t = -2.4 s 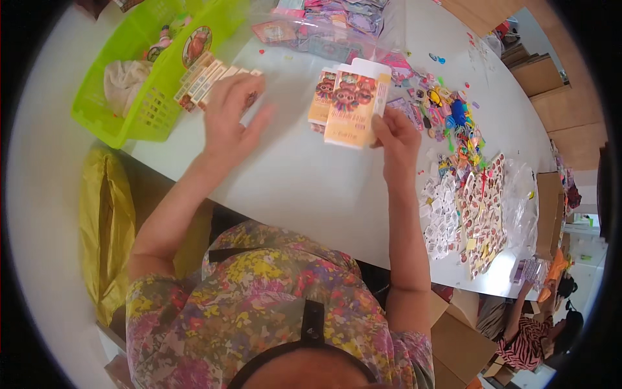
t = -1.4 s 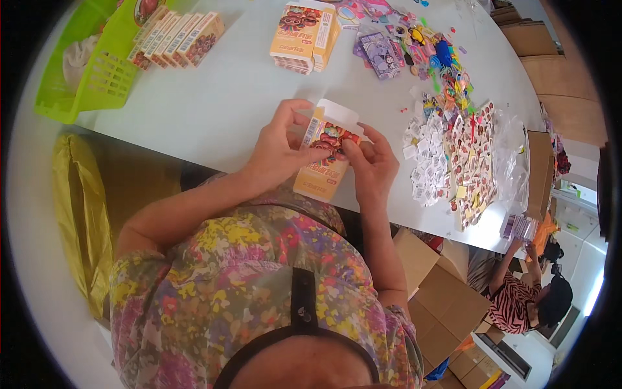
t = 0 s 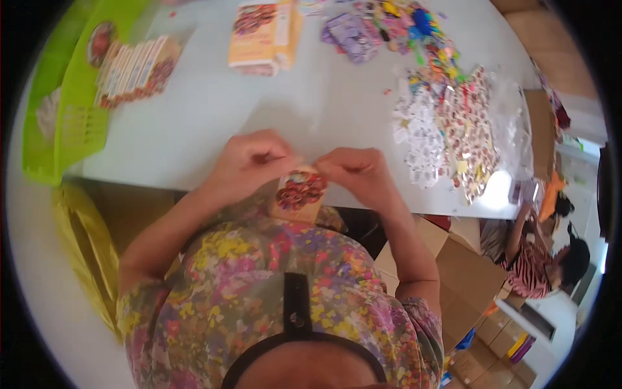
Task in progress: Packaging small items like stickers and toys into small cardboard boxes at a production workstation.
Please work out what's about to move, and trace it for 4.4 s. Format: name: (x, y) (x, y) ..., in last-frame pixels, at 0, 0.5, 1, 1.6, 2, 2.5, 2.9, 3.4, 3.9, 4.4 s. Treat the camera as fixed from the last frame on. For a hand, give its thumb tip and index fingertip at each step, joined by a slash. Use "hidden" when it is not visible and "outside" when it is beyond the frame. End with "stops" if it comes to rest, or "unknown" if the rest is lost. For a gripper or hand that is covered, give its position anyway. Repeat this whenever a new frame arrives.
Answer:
orange cartoon-printed box: (299, 194) (309, 146) (313, 128) (316, 127) (319, 116) (318, 112) (320, 129) (312, 134) stops
purple cartoon card packet: (351, 37) (351, 37) (351, 37) (373, 34) (374, 32) (379, 108) (360, 125) (329, 128) stops
bunch of yellow-backed sticker sheets: hidden hidden hidden hidden hidden hidden hidden (481, 109) (466, 103) (472, 114)
left hand: (293, 165)/(290, 165) (324, 174)/(320, 107) (316, 157)/(312, 98) (323, 154)/(314, 100) (322, 140)/(312, 87) (318, 133)/(314, 87) (318, 143)/(318, 103) (318, 153)/(311, 108) stops
right hand: (322, 172)/(319, 171) (352, 128)/(346, 126) (398, 88)/(406, 89) (373, 51)/(385, 40) (383, 46)/(384, 40) (394, 107)/(388, 92) (368, 120)/(373, 115) (368, 115)/(375, 79) (460, 103)/(459, 102) (481, 113)/(475, 111)

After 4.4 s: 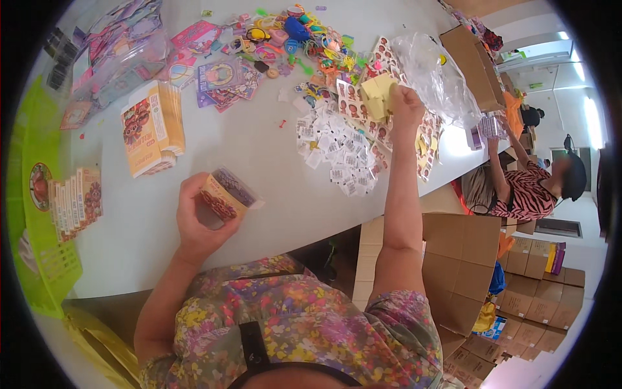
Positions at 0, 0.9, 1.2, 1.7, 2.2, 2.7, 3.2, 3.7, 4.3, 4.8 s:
orange cartoon-printed box: (224, 197) (223, 194) (223, 194) (222, 191) (225, 188) (228, 184) (230, 181) (233, 179) (237, 182) (229, 181)
purple cartoon card packet: (234, 187) (233, 184) (234, 185) (232, 179) (235, 178) (238, 174) (239, 172) (242, 172) (247, 174) hidden
small sticker sheet: hidden hidden hidden hidden hidden (347, 98) (347, 98) (347, 96) (255, 173) (224, 175)
bunch of yellow-backed sticker sheets: (379, 95) (391, 101) (387, 101) (381, 105) stops
left hand: (236, 214)/(208, 176) (234, 212)/(207, 175) (235, 212)/(208, 174) (234, 209)/(208, 171) (237, 206)/(210, 171) (241, 206)/(213, 168) (241, 203)/(212, 166) (241, 201)/(213, 165) (244, 199)/(217, 165) (241, 194)/(209, 165)
right hand: (394, 86)/(388, 87) (408, 99)/(410, 99) (404, 102)/(412, 108) (416, 96)/(413, 96) (404, 96)/(407, 95) (319, 159)/(323, 153) (325, 138)/(330, 134) (344, 121)/(345, 125) (275, 152)/(275, 153) (238, 169)/(222, 160)

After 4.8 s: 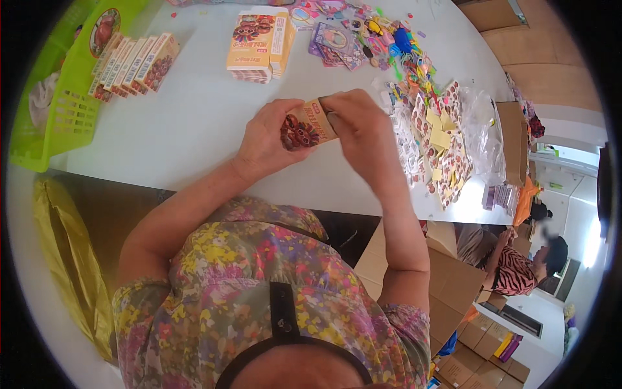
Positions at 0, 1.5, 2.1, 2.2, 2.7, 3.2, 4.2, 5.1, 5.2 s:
purple card packet with pink back: (333, 38) (333, 38) (325, 44) (335, 37) (316, 61) stops
left hand: (309, 144)/(301, 102) (310, 142)/(293, 100) (308, 147)/(294, 99) (310, 144)/(298, 95) (309, 156)/(294, 105) (312, 148)/(290, 102) (310, 150)/(293, 100) (305, 151)/(289, 106) (303, 151)/(289, 105)
right hand: (335, 117)/(328, 100) (339, 111)/(331, 97) (332, 57)/(341, 37) (338, 56)/(347, 37) (357, 44)/(362, 36) (372, 47)/(373, 47) (381, 60)/(383, 57) (392, 65)/(389, 67) (389, 64)/(388, 65)

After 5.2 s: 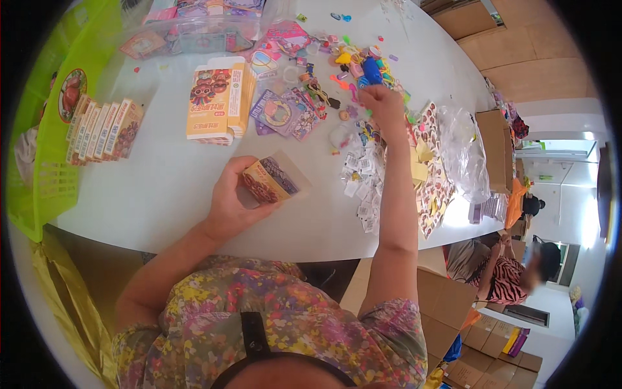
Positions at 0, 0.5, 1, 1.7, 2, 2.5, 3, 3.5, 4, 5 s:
orange cartoon-printed box: (270, 181) (271, 181) (271, 176) (274, 182) (271, 171) (264, 170) (264, 172) (269, 171) (260, 173) (253, 237)
light blue bracelet: (341, 137) (341, 137) (341, 137) (341, 137) (341, 137) (341, 137) (330, 148) stops
left hand: (271, 203)/(253, 161) (274, 204)/(253, 162) (277, 200)/(255, 160) (274, 196)/(259, 164) (276, 192)/(256, 155) (275, 193)/(251, 152) (274, 194)/(252, 154) (276, 192)/(254, 150) (274, 187)/(250, 144) (247, 216)/(245, 210)
right hand: (358, 98)/(358, 99) (354, 87)/(359, 89) (343, 93)/(348, 94) (302, 179)/(295, 171) (302, 170)/(292, 164) (327, 175)/(330, 167) (342, 141)/(343, 136) (352, 108)/(354, 111) (286, 169)/(287, 158) (275, 215)/(273, 208)

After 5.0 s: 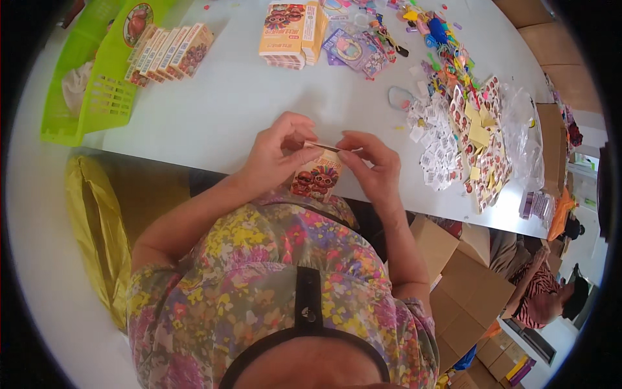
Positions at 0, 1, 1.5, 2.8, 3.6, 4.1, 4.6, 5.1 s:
orange cartoon-printed box: (317, 172) (271, 118) (202, 38) (204, 47) stops
orange cartoon-printed box: (289, 29) (289, 29) (289, 29) (321, 128) (320, 175) (316, 182) (322, 176) (310, 105)
left hand: (315, 146)/(313, 139) (265, 125)/(257, 100) (206, 43)/(201, 29) (332, 141)/(333, 122) (315, 164)/(318, 141) (315, 149)/(313, 148) (301, 164)/(311, 146) (319, 138)/(306, 79)
right hand: (345, 150)/(343, 143) (338, 160)/(340, 131) (337, 135)/(336, 118) (335, 126)/(331, 116) (340, 158)/(338, 149) (336, 159)/(334, 154) (348, 164)/(345, 156) (348, 66)/(354, 50)

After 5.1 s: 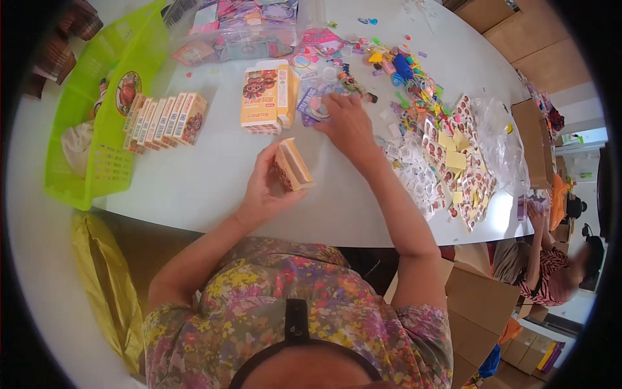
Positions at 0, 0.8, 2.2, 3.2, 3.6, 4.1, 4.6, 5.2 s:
orange cartoon-printed box: (292, 166) (307, 178) (308, 181) (313, 178) (317, 170) (317, 177) (318, 166) (308, 164)
purple card packet with pink back: (316, 105) (359, 172) (323, 176) (326, 170) (328, 164) (328, 167) (325, 155) hidden
light blue bracelet: (372, 144) (372, 144) hidden (405, 91) (390, 124) hidden hidden hidden
white plastic ring: hidden hidden hidden hidden hidden hidden (365, 71) (314, 156)
left hand: (303, 195)/(285, 143) (310, 191)/(305, 153) (311, 200)/(301, 157) (315, 197)/(304, 155) (317, 191)/(304, 150) (318, 197)/(305, 154) (319, 189)/(300, 146) (315, 180)/(291, 146)
right hand: (322, 121)/(326, 104) (368, 167)/(366, 158) (375, 150)/(372, 136) (402, 82)/(396, 84) (390, 115)/(385, 114) (360, 79)/(361, 74) (355, 76)/(349, 69) (330, 156)/(316, 143)

